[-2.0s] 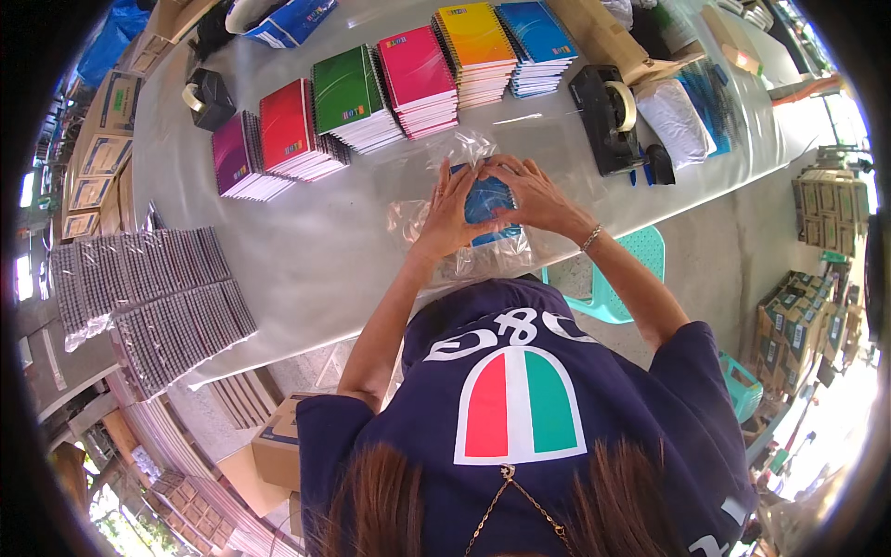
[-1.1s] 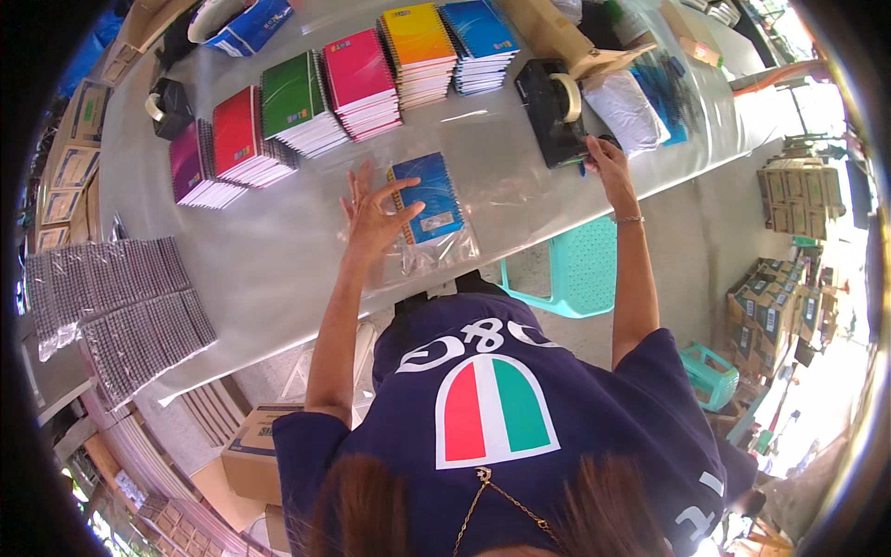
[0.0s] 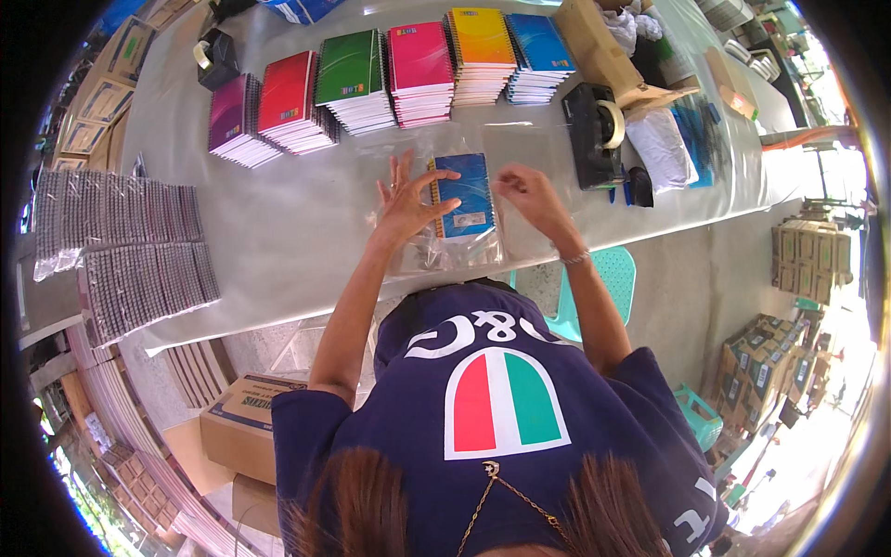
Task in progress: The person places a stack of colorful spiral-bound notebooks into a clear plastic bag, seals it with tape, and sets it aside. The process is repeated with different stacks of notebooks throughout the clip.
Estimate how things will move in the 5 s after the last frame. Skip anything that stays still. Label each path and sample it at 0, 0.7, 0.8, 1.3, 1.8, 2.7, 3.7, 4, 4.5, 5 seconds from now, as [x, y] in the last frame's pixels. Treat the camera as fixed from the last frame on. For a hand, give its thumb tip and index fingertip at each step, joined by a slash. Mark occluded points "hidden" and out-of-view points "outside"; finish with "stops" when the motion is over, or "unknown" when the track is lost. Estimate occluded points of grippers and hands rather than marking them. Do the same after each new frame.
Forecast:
left hand: [459, 209]/[452, 177] [447, 203]/[423, 174] [441, 187]/[417, 163] [472, 218]/[439, 154] [431, 221]/[448, 184] [451, 215]/[424, 183] [447, 183]/[444, 166] [444, 183]/[449, 173] [453, 206]/[454, 196] [449, 211]/[455, 207]
right hand: [495, 187]/[498, 184] [466, 184]/[484, 183] [482, 170]/[496, 168] [487, 215]/[499, 149] [493, 202]/[481, 177] [472, 216]/[475, 178] [463, 182]/[457, 158] [462, 189]/[456, 168] [467, 207]/[464, 188] [621, 162]/[616, 162]

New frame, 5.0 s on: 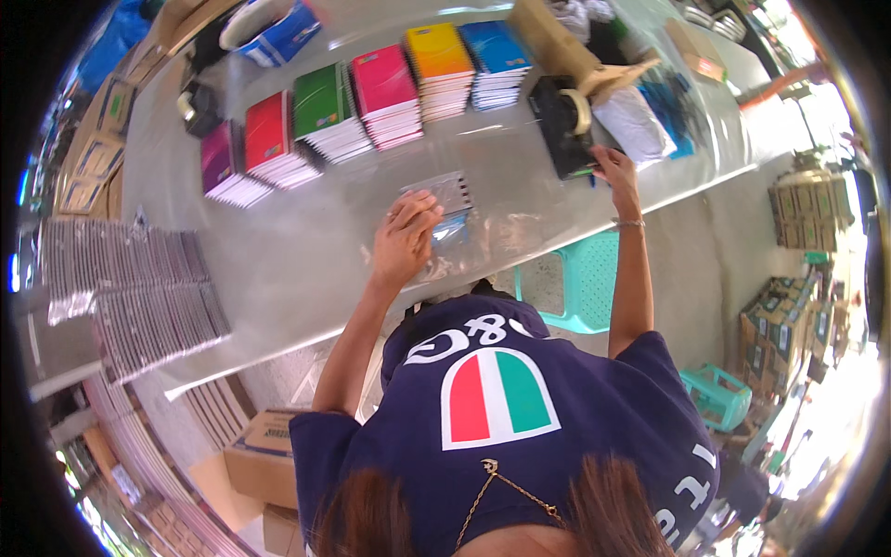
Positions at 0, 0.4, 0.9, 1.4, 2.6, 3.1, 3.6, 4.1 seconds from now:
plastic-wrapped notebook bundle: [440, 205] [439, 205] [443, 203] [441, 204] [449, 201] [441, 175] [437, 202] [433, 201]
left hand: [433, 220]/[438, 215] [431, 219]/[434, 212] [436, 216]/[438, 214] [437, 218]/[437, 220] [468, 220]/[475, 159] [420, 217]/[390, 162] [448, 227]/[407, 183] [422, 218]/[415, 205]
right hand: [596, 147]/[592, 149] [604, 166]/[597, 172] [537, 191]/[530, 201] [448, 203]/[451, 219] [464, 223]/[479, 231] [453, 196]/[458, 150] [446, 221]/[446, 169] [478, 190]/[478, 177]

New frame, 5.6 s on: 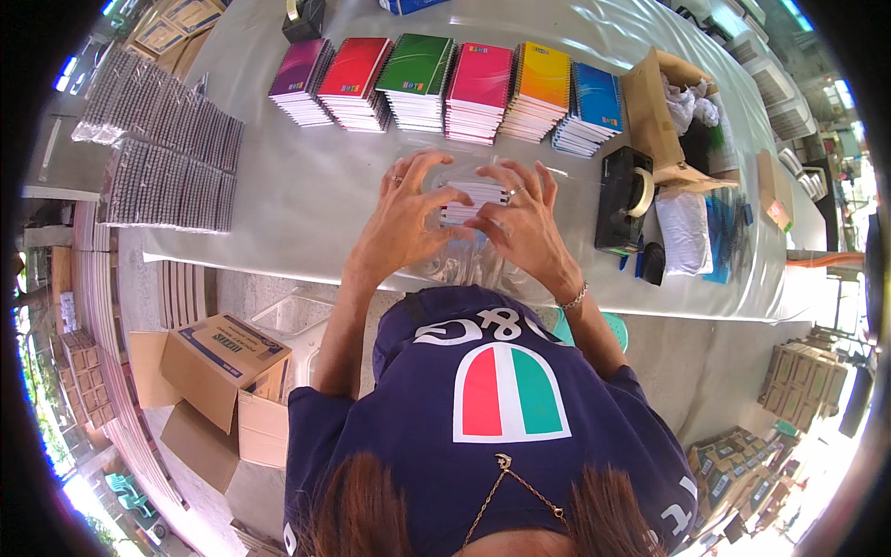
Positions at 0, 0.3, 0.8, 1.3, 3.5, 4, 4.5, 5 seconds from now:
left hand: [464, 225]/[457, 209] [452, 226]/[448, 213] [453, 242]/[450, 230] [463, 236]/[456, 221] [469, 203]/[466, 186] [471, 193]/[473, 179] [468, 196]/[471, 188] [465, 226]/[471, 216]
right hand: [476, 230]/[481, 220] [493, 234]/[491, 220] [496, 241]/[492, 225] [478, 223]/[482, 216] [488, 206]/[495, 193] [488, 194]/[481, 188] [474, 221]/[477, 184] [477, 224]/[482, 204]

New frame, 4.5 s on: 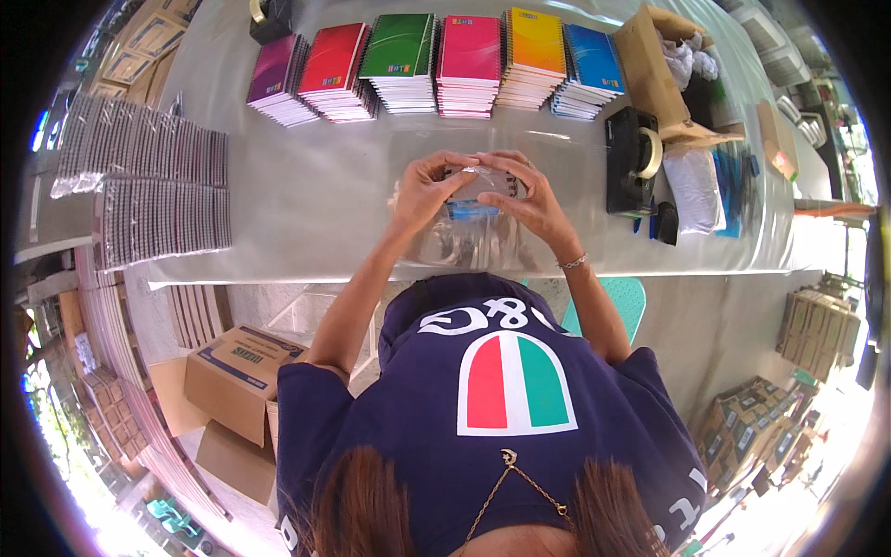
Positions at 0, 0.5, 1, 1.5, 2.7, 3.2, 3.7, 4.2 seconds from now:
left hand: [473, 175]/[475, 166] [473, 206]/[479, 195] [470, 210]/[485, 204] [466, 201]/[474, 202] [475, 207]/[479, 206] [476, 216]/[488, 193] [459, 225]/[488, 164] [489, 198]/[490, 142]
right hand: [482, 200]/[480, 162] [486, 203]/[488, 181] [653, 192]/[650, 195] [652, 215]/[646, 218] [493, 193]/[489, 210] [495, 195]/[492, 212] [484, 199]/[496, 219] [484, 204]/[541, 167]

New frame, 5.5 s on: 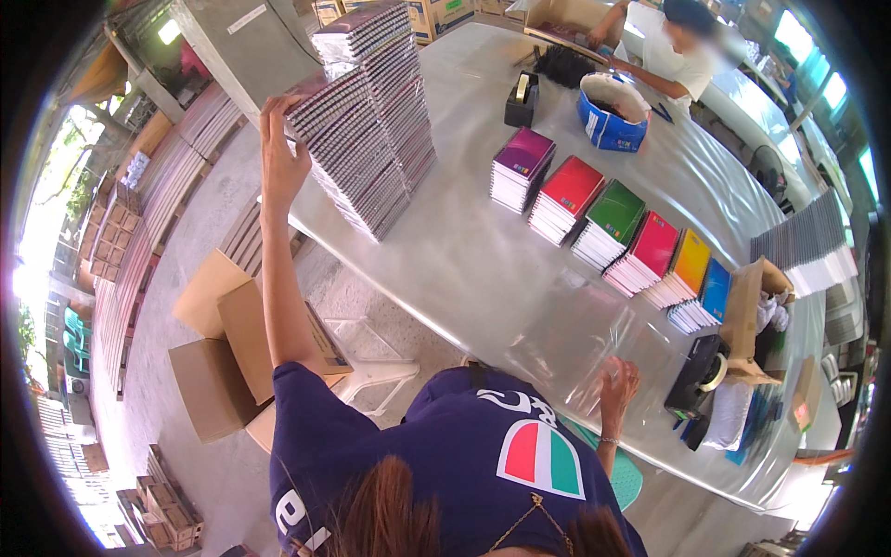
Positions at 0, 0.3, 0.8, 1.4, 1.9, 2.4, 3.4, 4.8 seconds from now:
clear plastic sheet: [592, 341] [592, 341] [585, 342] [633, 372] [630, 377] [634, 364] stops
blue spiral notebook: [716, 290] [716, 290] [716, 290] [716, 290] [716, 290] [716, 290] [722, 283] [629, 292]
left hand: [297, 139]/[296, 94] [347, 162]/[351, 119] [570, 367]/[587, 350] [568, 375]/[584, 349] [574, 384]/[585, 349] [574, 393]/[587, 349] [642, 331]/[643, 300] [626, 293]/[622, 281]
right hand: [604, 372]/[615, 359] [606, 381]/[618, 370] [576, 368]/[587, 350] [623, 413]/[637, 397] [607, 423]/[614, 412] [673, 365]/[676, 363] [727, 294]/[732, 294] [670, 275]/[687, 257]

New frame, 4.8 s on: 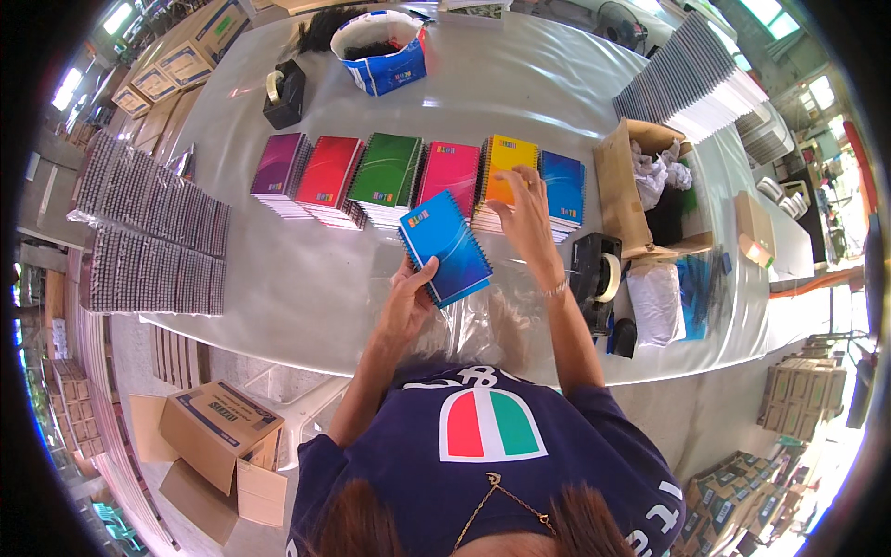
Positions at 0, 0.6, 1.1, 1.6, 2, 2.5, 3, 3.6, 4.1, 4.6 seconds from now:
blue spiral notebook: [445, 246] [423, 262] [425, 253] [397, 237] [381, 244] [379, 234] hidden hidden [333, 238] [320, 239]
yellow spiral notebook: [511, 167] [515, 160] [498, 142] [389, 273] [377, 279] [380, 271] [360, 289] [370, 256] [327, 249] [350, 261]
pink spiral notebook: [450, 174] [450, 174] [450, 174] [450, 174] [450, 174] [446, 154] [357, 256] [356, 274] [368, 304] [361, 288]
green spiral notebook: [386, 170] [386, 170] [386, 170] [386, 170] [386, 170] [386, 170] [386, 170] [385, 160] [330, 290] [329, 287]
left hand: [431, 257]/[432, 239] [410, 272]/[411, 256] [399, 253]/[416, 241] [394, 273]/[396, 259] [370, 277]/[376, 265] [369, 275]/[380, 263] [347, 275]/[370, 255] [320, 271]/[351, 256] [330, 288]/[341, 274] [312, 282]/[331, 270]
right hand: [490, 202]/[500, 172] [503, 200]/[487, 181] [525, 174]/[522, 151] [439, 204]/[437, 172] [446, 210]/[424, 185] [472, 173]/[458, 138] [408, 292]/[383, 274] [395, 182]/[385, 168] [352, 270]/[335, 264] [333, 184]/[324, 174]

